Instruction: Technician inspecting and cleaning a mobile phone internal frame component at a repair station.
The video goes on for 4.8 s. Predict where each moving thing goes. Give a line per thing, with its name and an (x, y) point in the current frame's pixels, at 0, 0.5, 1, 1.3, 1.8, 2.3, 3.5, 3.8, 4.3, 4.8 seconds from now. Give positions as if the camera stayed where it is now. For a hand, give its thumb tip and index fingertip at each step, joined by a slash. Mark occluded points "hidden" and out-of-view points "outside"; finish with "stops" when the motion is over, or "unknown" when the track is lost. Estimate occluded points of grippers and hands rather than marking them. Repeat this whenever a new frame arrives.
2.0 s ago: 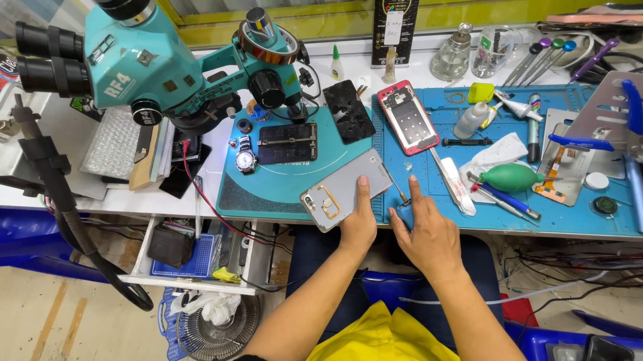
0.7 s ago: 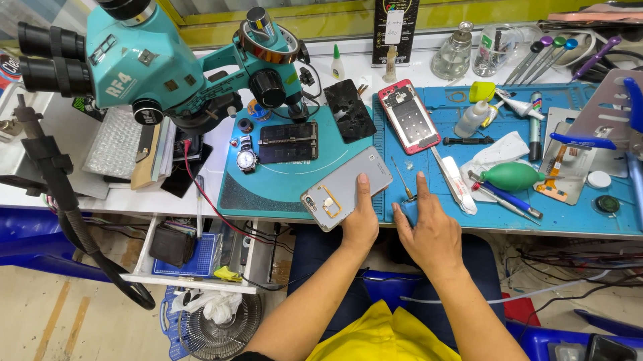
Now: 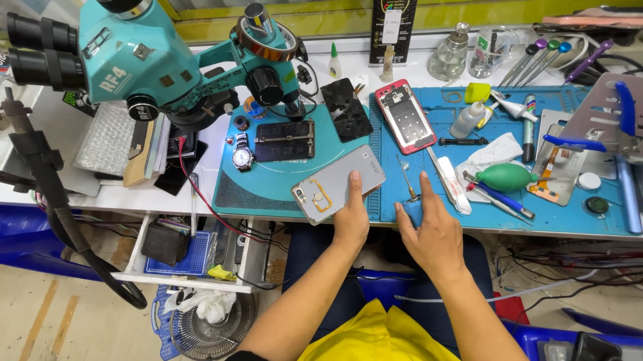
silver phone back cover: (339, 185) (346, 187) (376, 203) (378, 205) (375, 195) (375, 194) (393, 221) (412, 178) (354, 177) (343, 177)
blue rotary glue remover tool: (415, 205) (415, 207) (435, 204) (419, 209) (402, 197) (401, 197) (433, 185) (473, 180) (426, 191) (418, 200)
left hand: (353, 174)/(354, 172) (371, 174)/(364, 169) (398, 214)/(391, 194) (388, 186)/(379, 178) (358, 164)/(370, 173) (361, 164)/(372, 178) (402, 176)/(400, 201) (366, 169)/(385, 172) (376, 166)/(375, 158) (379, 165)/(367, 156)
right hand: (396, 208)/(418, 176) (398, 211)/(422, 177) (411, 213)/(434, 178) (400, 219)/(413, 180) (382, 202)/(407, 169) (381, 202)/(407, 167) (413, 203)/(421, 167) (441, 178)/(460, 156) (403, 191)/(421, 168) (401, 203)/(416, 173)

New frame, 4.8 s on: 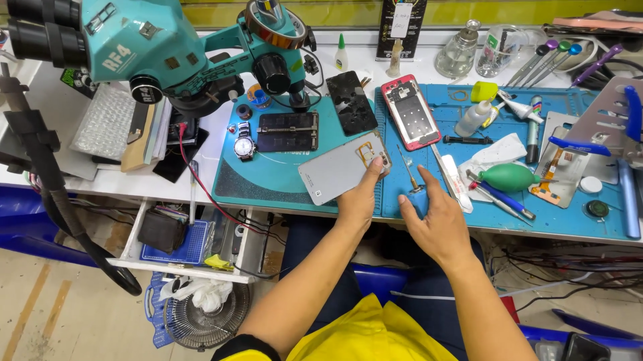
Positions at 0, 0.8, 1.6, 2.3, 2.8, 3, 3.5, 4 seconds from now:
blue rotary glue remover tool: (418, 195) (409, 197) (409, 195) (405, 191) stops
right hand: (401, 197)/(418, 167) (393, 201)/(411, 169) (392, 198)/(412, 167) (386, 196)/(407, 163) stops

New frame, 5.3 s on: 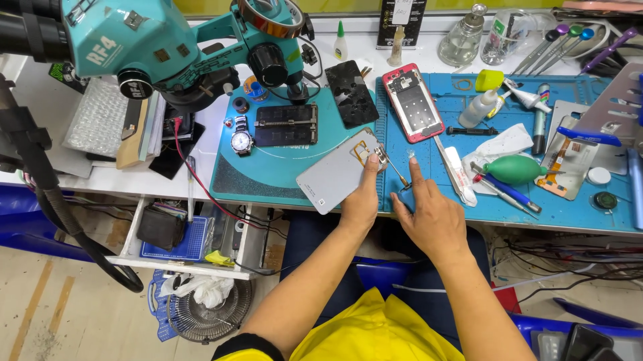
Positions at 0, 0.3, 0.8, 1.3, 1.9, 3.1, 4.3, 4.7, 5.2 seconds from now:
silver phone back cover: (342, 170) (347, 172) (339, 171) (338, 171) (339, 172) (349, 174) (355, 171) stops
left hand: (373, 158)/(366, 147) (380, 159)/(374, 147) (370, 156)/(364, 147) (374, 153)/(371, 149) (375, 155)/(371, 150) (389, 164)/(381, 154) (397, 171)/(382, 153) (398, 170)/(385, 151) (399, 170)/(387, 151)
right hand: (393, 196)/(412, 159) (392, 193)/(413, 156) (398, 194)/(422, 157) (394, 198)/(411, 161) (395, 195)/(417, 157) (400, 189)/(428, 154) stops

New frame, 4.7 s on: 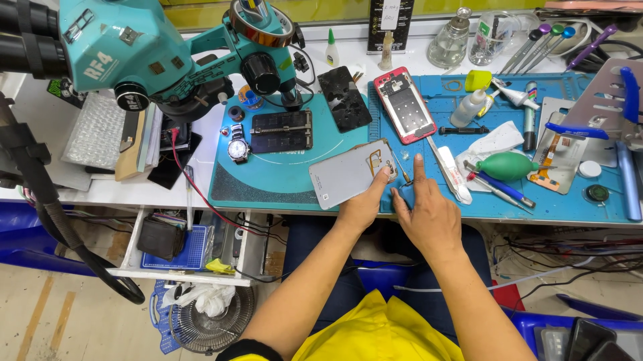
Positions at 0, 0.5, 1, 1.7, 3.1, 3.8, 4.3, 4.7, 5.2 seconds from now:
blue rotary glue remover tool: (409, 189) (409, 189) (410, 189) (409, 189) (408, 190) (417, 187) (432, 198) (431, 199) (432, 194)
left hand: (392, 171)/(378, 154) (393, 171)/(380, 154) (392, 173)/(381, 157) (392, 169)/(374, 147) (396, 170)/(370, 148) (388, 171)/(366, 149) (373, 172)/(374, 146) (374, 173)/(374, 146) (376, 178)/(374, 150)
right hand: (393, 192)/(417, 154) (392, 193)/(416, 156) (393, 193)/(418, 155) (393, 193)/(418, 155) (393, 195)/(417, 156) (401, 190)/(429, 156) (417, 206)/(424, 166) (417, 207)/(423, 166) (420, 201)/(429, 159)

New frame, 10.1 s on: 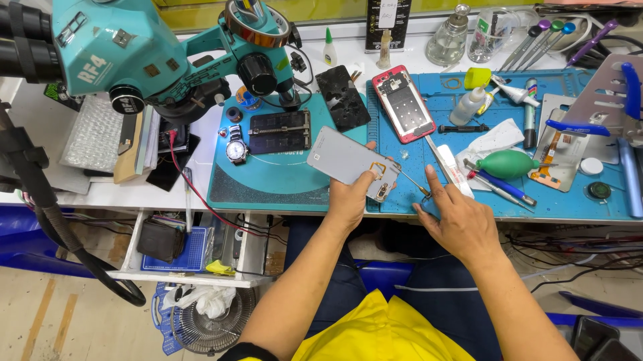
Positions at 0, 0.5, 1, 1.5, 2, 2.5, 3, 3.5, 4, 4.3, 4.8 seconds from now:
silver phone back cover: (353, 163) (352, 164) (357, 165) (361, 165) (359, 165) (366, 166) (367, 167) (364, 164) (380, 185) (387, 175) (346, 175)
blue rotary glue remover tool: (429, 198) (429, 197) (432, 199) (428, 197) (428, 198) (426, 199) (420, 196) (455, 182) (451, 180) (462, 171) (425, 196)
left hand: (381, 173)/(372, 143) (377, 175)/(372, 143) (386, 180)/(381, 149) (388, 181)/(384, 150) (388, 180)/(384, 150) (396, 180)/(394, 151) (393, 160)/(392, 154) (365, 155)/(386, 148) (402, 231)/(401, 155) (360, 219)/(390, 154) (353, 160)/(367, 148)
right hand: (420, 206)/(424, 166) (419, 205)/(423, 165) (420, 205)/(429, 165) (418, 205)/(423, 167) (419, 206)/(423, 167) (416, 206)/(427, 164) (410, 201)/(420, 161) (434, 187)/(467, 158) (424, 191)/(441, 152) (430, 182)/(445, 143) (409, 199)/(433, 166)

